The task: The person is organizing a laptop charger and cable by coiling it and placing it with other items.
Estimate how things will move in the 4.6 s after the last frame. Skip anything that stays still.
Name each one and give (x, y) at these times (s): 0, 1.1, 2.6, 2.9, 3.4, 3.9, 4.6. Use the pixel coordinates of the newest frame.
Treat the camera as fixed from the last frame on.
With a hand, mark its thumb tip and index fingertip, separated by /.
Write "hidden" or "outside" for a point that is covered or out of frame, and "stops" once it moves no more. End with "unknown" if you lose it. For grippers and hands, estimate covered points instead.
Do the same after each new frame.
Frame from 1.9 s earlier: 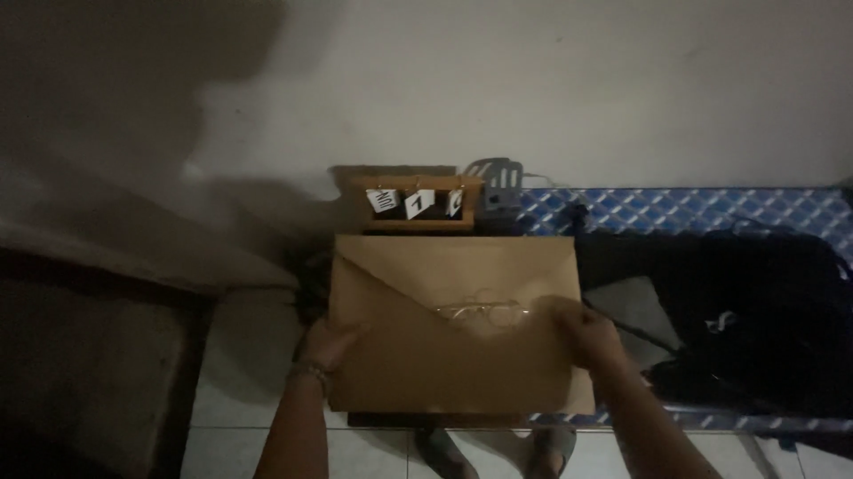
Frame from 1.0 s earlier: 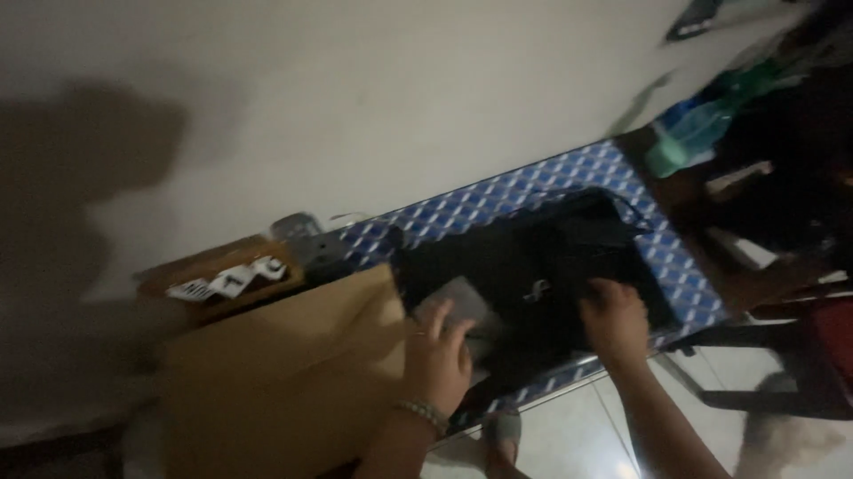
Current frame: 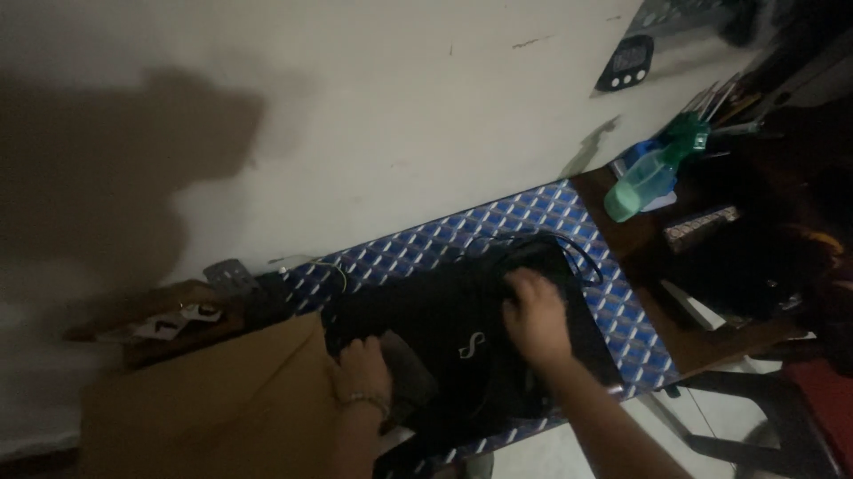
gray cleaning cloth: (404, 373) (668, 343) (625, 217) (547, 275) (575, 268) (713, 269) (571, 284)
black laptop charger with cable: (533, 263) (554, 259) (541, 298) (510, 311) (531, 332) (455, 307) (484, 305)
left hand: (375, 347)/(372, 341) (547, 311)/(541, 280) (521, 283)/(541, 274) (541, 307)/(535, 287) (518, 317)/(541, 310) (462, 317)/(482, 274) (485, 279)/(527, 221)
right hand: (511, 305)/(514, 274) (688, 346)/(686, 336) (606, 246)/(629, 199) (511, 314)/(525, 266) (583, 256)/(589, 243) (769, 231)/(723, 243) (617, 208)/(595, 237)

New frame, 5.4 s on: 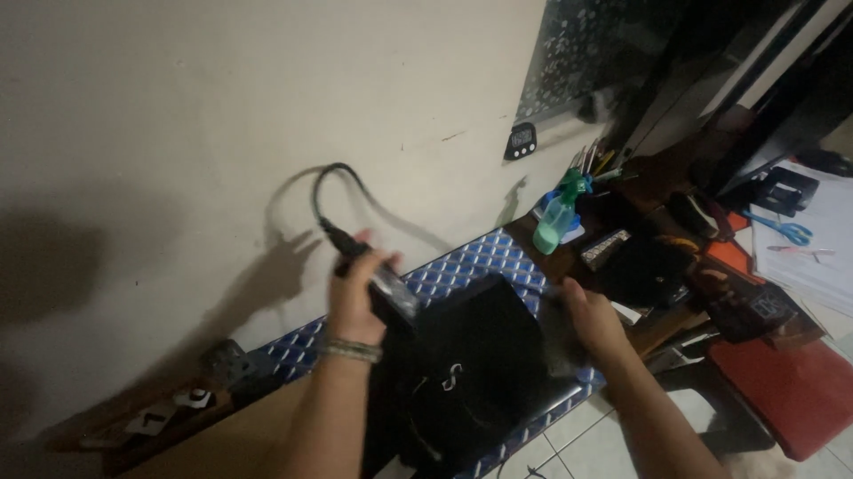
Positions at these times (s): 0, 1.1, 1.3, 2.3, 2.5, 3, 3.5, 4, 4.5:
gray cleaning cloth: (561, 333) (561, 313) (529, 308) (524, 327) (524, 323) (508, 296) (555, 312) (497, 306) (513, 303)
black laptop charger with cable: (386, 293) (446, 321) (497, 347) (491, 331) (488, 329) (474, 319) (453, 301) (456, 300) (449, 283)
left hand: (378, 252)/(368, 232) (417, 270)/(431, 247) (483, 297)/(493, 271) (491, 287)/(496, 261) (486, 286)/(490, 258) (464, 276)/(465, 248) (440, 262)/(435, 234) (433, 258)/(413, 260) (474, 275)/(450, 267)
right hand: (569, 283)/(567, 295) (569, 266)/(565, 288) (533, 264)/(530, 286) (522, 264)/(514, 289) (527, 262)/(517, 281) (515, 302)/(507, 285) (563, 293)/(557, 284) (485, 335)/(506, 299) (498, 322)/(507, 284)

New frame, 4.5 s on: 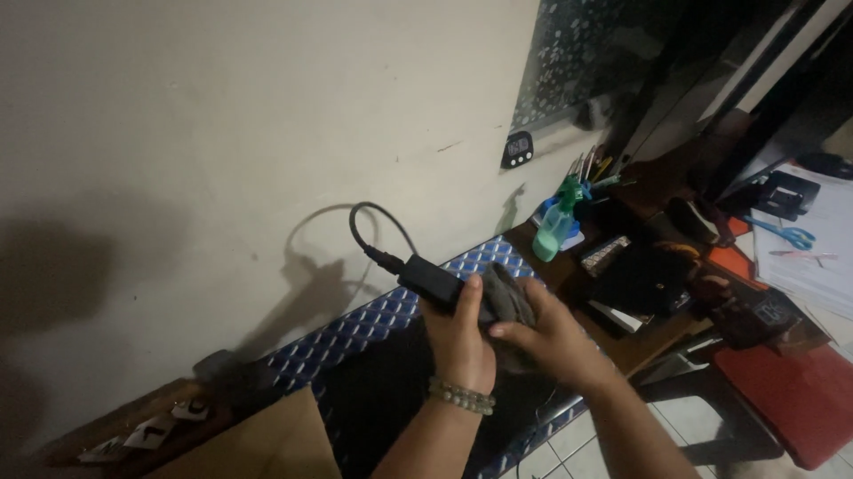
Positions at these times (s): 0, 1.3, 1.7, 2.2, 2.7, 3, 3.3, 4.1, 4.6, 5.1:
gray cleaning cloth: (509, 309) (547, 274) (525, 258) (522, 287) (516, 274) (526, 295) (580, 293) (502, 306) (573, 291) (498, 292)
black laptop charger with cable: (444, 289) (401, 268) (460, 282) (425, 273) (439, 285) (401, 272) (371, 271) (408, 286) (392, 286) (455, 295)
left hand: (469, 280)/(445, 273) (430, 275)/(415, 241) (479, 286)/(480, 264) (454, 281)/(446, 255) (458, 289)/(460, 269) (427, 274)/(424, 254) (384, 266)/(383, 247) (436, 282)/(431, 266) (412, 282)/(400, 264) (473, 302)/(460, 277)
right hand: (494, 328)/(502, 289) (543, 281)/(553, 258) (516, 267)/(521, 253) (509, 296)/(519, 266) (506, 297)/(507, 264) (523, 307)/(529, 277) (568, 301)/(583, 287) (500, 326)/(497, 296) (563, 299)/(575, 286) (499, 311)/(505, 277)

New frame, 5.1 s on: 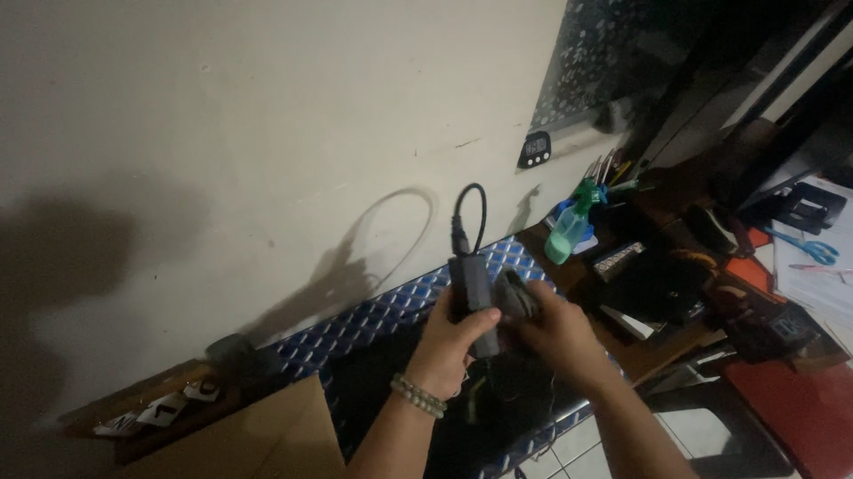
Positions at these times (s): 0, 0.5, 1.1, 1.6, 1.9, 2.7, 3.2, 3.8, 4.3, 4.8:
gray cleaning cloth: (516, 303) (519, 305) (596, 320) (520, 322) (583, 330) (554, 318) (591, 300) (602, 308) (542, 295) (578, 316)
black laptop charger with cable: (473, 303) (460, 287) (428, 281) (464, 291) (417, 278) (443, 288) (432, 284) (411, 271) (480, 282) (415, 264)
left hand: (492, 312)/(480, 286) (480, 294)/(472, 274) (445, 282)/(434, 268) (474, 296)/(475, 285) (427, 276)/(432, 283) (455, 285)/(459, 294) (435, 280)/(442, 276) (428, 269)/(426, 275) (497, 286)/(491, 264) (433, 261)/(424, 256)
right hand: (517, 323)/(524, 289) (516, 331)/(525, 297) (586, 325)/(590, 307) (519, 346)/(524, 323) (581, 341)/(579, 318) (547, 330)/(548, 305) (586, 307)/(594, 281) (598, 314)/(598, 287) (526, 315)/(533, 289) (571, 321)/(575, 298)

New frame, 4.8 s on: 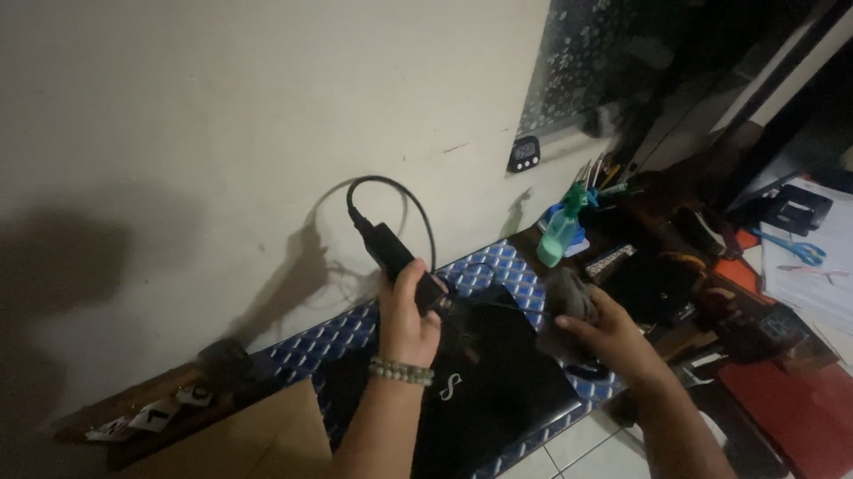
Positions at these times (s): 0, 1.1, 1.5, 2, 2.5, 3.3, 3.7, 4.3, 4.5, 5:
gray cleaning cloth: (566, 314) (529, 343) (487, 383) (525, 358) (505, 357) (438, 364) stops
black laptop charger with cable: (404, 266) (399, 266) (391, 269) (392, 287) (410, 296) (430, 309) (418, 310) (423, 333) (439, 383) (417, 342)
left hand: (422, 263)/(413, 258) (415, 259)/(419, 264) (404, 259)/(402, 260) (403, 280)/(383, 272) (421, 291)/(410, 276) (441, 310)/(430, 291) (438, 332)/(420, 298) (439, 336)/(440, 307) (463, 354)/(473, 345) (327, 256)/(344, 216)
right hand: (560, 319)/(563, 297) (541, 339)/(539, 325) (476, 412)/(470, 348) (525, 364)/(529, 332) (507, 347)/(531, 325) (469, 401)/(467, 383) (472, 280)/(494, 270) (433, 268)/(434, 256) (431, 291)/(431, 268) (454, 300)/(452, 294)

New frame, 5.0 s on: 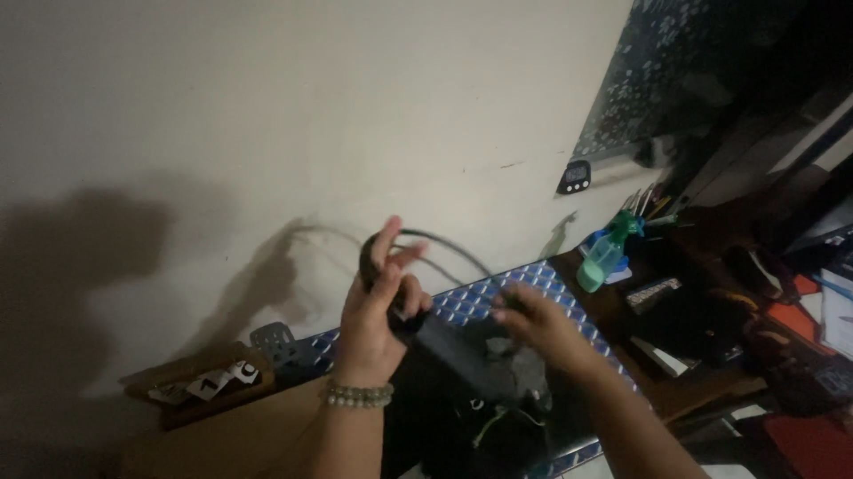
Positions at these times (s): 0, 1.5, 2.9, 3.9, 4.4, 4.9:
black laptop charger with cable: (460, 354) (429, 346) (432, 389) (411, 368) (468, 370) (473, 369)
left hand: (388, 261)/(403, 224) (392, 275)/(410, 271) (435, 274)/(449, 297) (418, 282)/(418, 312) (464, 324)/(473, 311) (468, 330)/(462, 337)
right hand: (497, 316)/(495, 310) (464, 366)/(470, 367) (471, 363)/(462, 356) (509, 363)/(505, 356) (493, 330)/(492, 305) (524, 298)/(531, 286)

